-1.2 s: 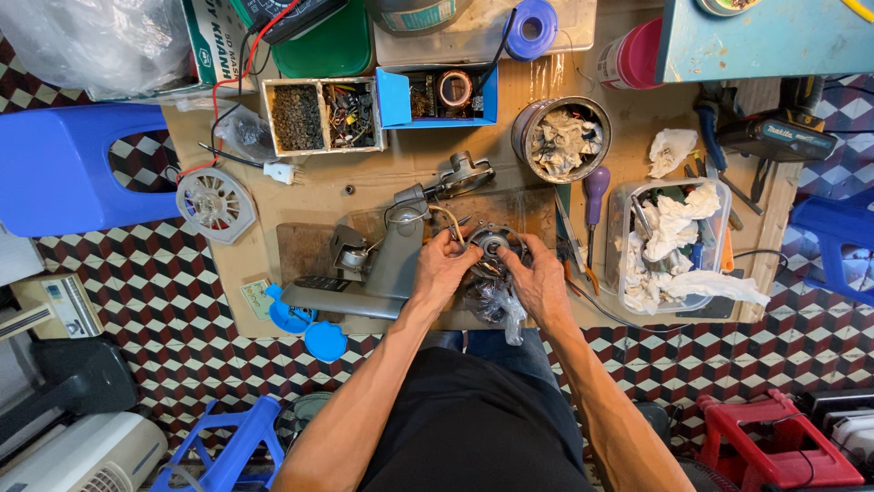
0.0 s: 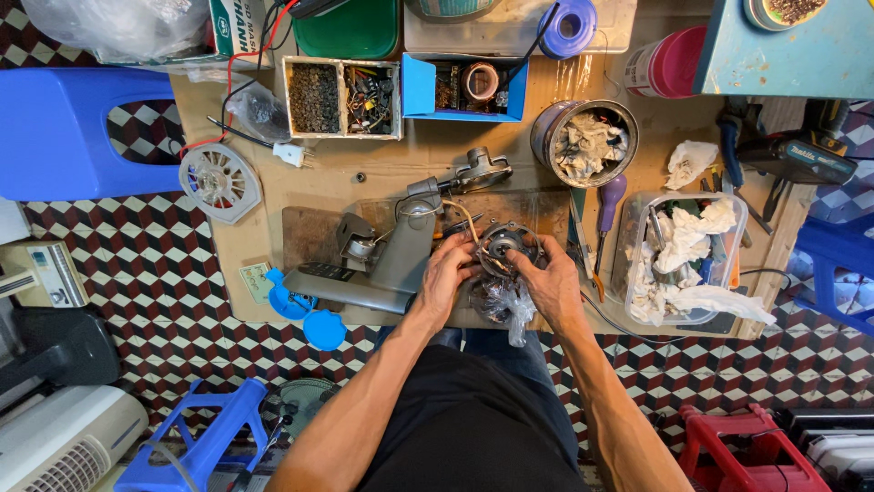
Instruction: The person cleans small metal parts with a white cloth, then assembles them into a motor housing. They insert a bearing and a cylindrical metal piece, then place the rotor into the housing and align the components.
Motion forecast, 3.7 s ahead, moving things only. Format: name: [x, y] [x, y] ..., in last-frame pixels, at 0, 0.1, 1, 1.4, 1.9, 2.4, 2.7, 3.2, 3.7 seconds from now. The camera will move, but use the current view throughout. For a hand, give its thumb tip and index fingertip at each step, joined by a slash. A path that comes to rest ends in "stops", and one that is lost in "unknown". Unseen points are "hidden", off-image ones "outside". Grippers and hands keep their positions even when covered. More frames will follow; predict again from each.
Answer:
round metal fan motor housing with wires: [503, 253] [503, 252] [514, 236] [523, 234] stops
left hand: [466, 253]/[480, 232] [467, 253]/[482, 235] [517, 250]/[503, 251] [521, 243]/[508, 237] [523, 243]/[505, 230] [539, 240]/[506, 226] stops
right hand: [510, 254]/[522, 244] [511, 255]/[523, 244] [524, 237]/[530, 228] [530, 231]/[536, 226] [531, 236]/[534, 223] [547, 240]/[542, 221] stops

